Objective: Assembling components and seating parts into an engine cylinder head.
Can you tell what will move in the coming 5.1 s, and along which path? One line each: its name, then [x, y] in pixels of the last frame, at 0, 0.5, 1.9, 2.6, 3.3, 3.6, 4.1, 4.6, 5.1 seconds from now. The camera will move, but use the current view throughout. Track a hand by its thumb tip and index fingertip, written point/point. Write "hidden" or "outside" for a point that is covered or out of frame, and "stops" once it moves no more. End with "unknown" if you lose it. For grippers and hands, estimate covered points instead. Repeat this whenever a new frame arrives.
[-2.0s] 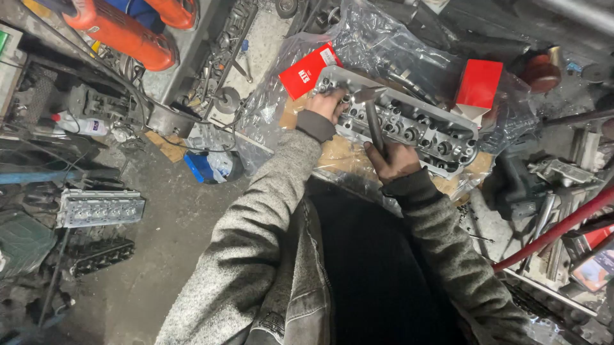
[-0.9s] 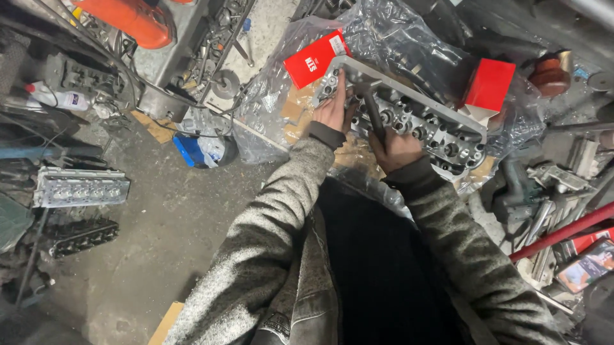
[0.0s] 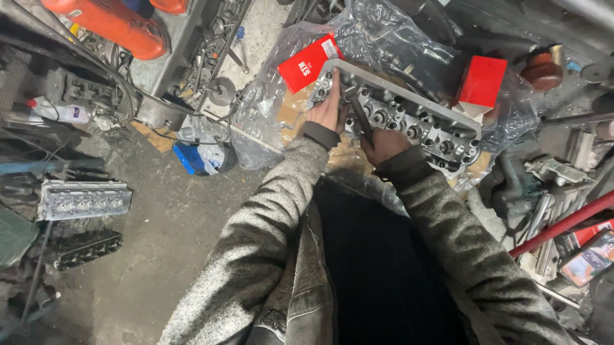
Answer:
hammer: [360, 113] [420, 103] [364, 95] [351, 114] [354, 113] [357, 110] [373, 94] [379, 92] [357, 100]
chrome socket: [347, 99] [349, 98] [346, 97] hidden hidden [347, 99] [346, 98] [333, 91] [333, 90]
left hand: [346, 108]/[332, 71] [347, 107]/[332, 70] [343, 107]/[328, 69] [343, 110]/[332, 69] [343, 110]/[333, 70] [342, 111]/[332, 70] [346, 109]/[331, 70] [337, 100]/[319, 59] [339, 100]/[331, 61]
right hand: [361, 140]/[375, 145] [384, 118]/[388, 118] [356, 129]/[366, 134] [348, 146]/[357, 145] [348, 141]/[362, 149] [350, 138]/[364, 143] [365, 137]/[363, 132] [369, 126]/[376, 136] [355, 130]/[366, 142]

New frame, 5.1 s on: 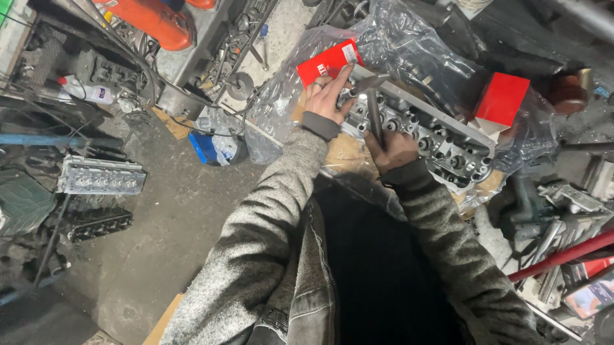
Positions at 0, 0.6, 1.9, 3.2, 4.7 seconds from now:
hammer: [372, 105] [362, 112] [367, 106] [395, 81] [353, 112]
left hand: [355, 103]/[350, 65] [354, 105]/[328, 65] [355, 105]/[333, 65] stops
right hand: [367, 134]/[377, 148] [359, 138]/[374, 148] [360, 132]/[376, 142] [367, 114]/[374, 125] [350, 141]/[366, 146]

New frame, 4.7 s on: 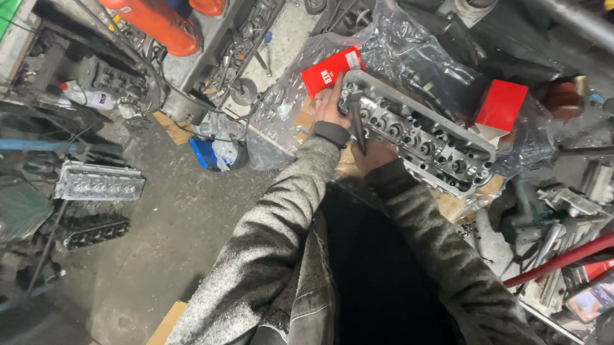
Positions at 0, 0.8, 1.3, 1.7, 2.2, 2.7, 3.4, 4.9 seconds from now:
hammer: [357, 117] [374, 106] [371, 103] [368, 106] [461, 174] [499, 230] [471, 202] hidden
aluminium cylinder head: [417, 132] [417, 132] [417, 132] [417, 132] [417, 132] [417, 132] [417, 132] [401, 164]
chrome socket: hidden [353, 102] [352, 103] [351, 105] [352, 105] [430, 191] [427, 191] hidden
left hand: [354, 110]/[341, 73] [362, 110]/[335, 73] [360, 111]/[342, 76] [359, 114]/[341, 80] [354, 113]/[353, 100] [444, 199]/[438, 186] [414, 197]/[417, 191] [332, 113]/[329, 102]
right hand: [354, 145]/[370, 150] [365, 140]/[370, 140] [363, 141]/[367, 136] [365, 146]/[364, 137] [437, 196]/[441, 208] [477, 241]/[480, 254] [450, 217]/[453, 215] [446, 148]/[435, 144]

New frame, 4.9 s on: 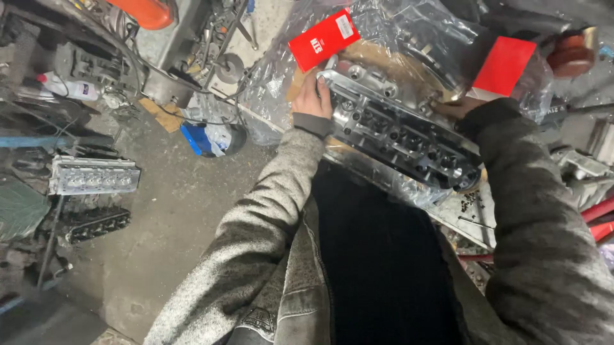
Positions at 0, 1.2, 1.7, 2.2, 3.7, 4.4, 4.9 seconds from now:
aluminium cylinder head: [398, 129] [393, 137] [382, 131] [373, 127] [403, 95] stops
thin metal rod: [477, 222] [477, 222] [477, 222] [477, 222] [477, 222] [482, 226] [490, 234]
left hand: [320, 77]/[316, 65] [314, 94]/[313, 80] [310, 94]/[310, 82] [313, 93]/[310, 82] [460, 187]/[465, 183] [469, 226]/[472, 217] [477, 234]/[482, 223]
right hand: [445, 110]/[433, 106] [389, 97]/[395, 97] [370, 84]/[376, 74] [342, 59]/[340, 57] [479, 226]/[491, 223] [497, 240]/[497, 232] [498, 240]/[500, 239]

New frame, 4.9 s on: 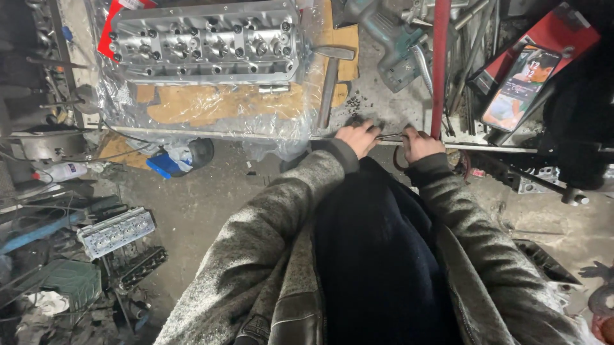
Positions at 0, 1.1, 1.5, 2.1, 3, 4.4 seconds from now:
thin metal rod: [391, 135] [398, 140] [399, 137] [385, 144] [384, 148] [389, 153]
left hand: [376, 141]/[378, 128] [390, 134]/[391, 128] [386, 137]/[394, 126] [375, 150]/[380, 142] stops
right hand: [403, 136]/[407, 134] [406, 141]/[407, 141] [406, 138]/[410, 133] [390, 140]/[385, 142] [395, 148]/[395, 144] [399, 164]/[393, 165]

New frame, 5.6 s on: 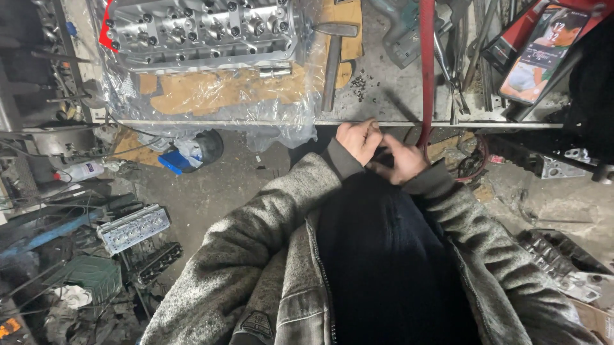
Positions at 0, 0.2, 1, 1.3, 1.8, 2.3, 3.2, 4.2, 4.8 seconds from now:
thin metal rod: hidden hidden [380, 122] [388, 113] [423, 113] [421, 111] hidden hidden hidden
left hand: [379, 128]/[378, 131] [386, 118]/[389, 124] [351, 138]/[355, 150] [340, 132]/[345, 136] [355, 115]/[362, 112] [365, 118]/[367, 113] [356, 137]/[326, 80] [134, 251]/[100, 261] [103, 267]/[67, 284]
right hand: [375, 164]/[382, 140] [369, 170]/[368, 156] [377, 117]/[364, 126] [383, 115]/[370, 113] [419, 109]/[409, 106] [409, 108]/[411, 100] [361, 131]/[373, 88] [126, 224]/[73, 206] [79, 231]/[28, 224]

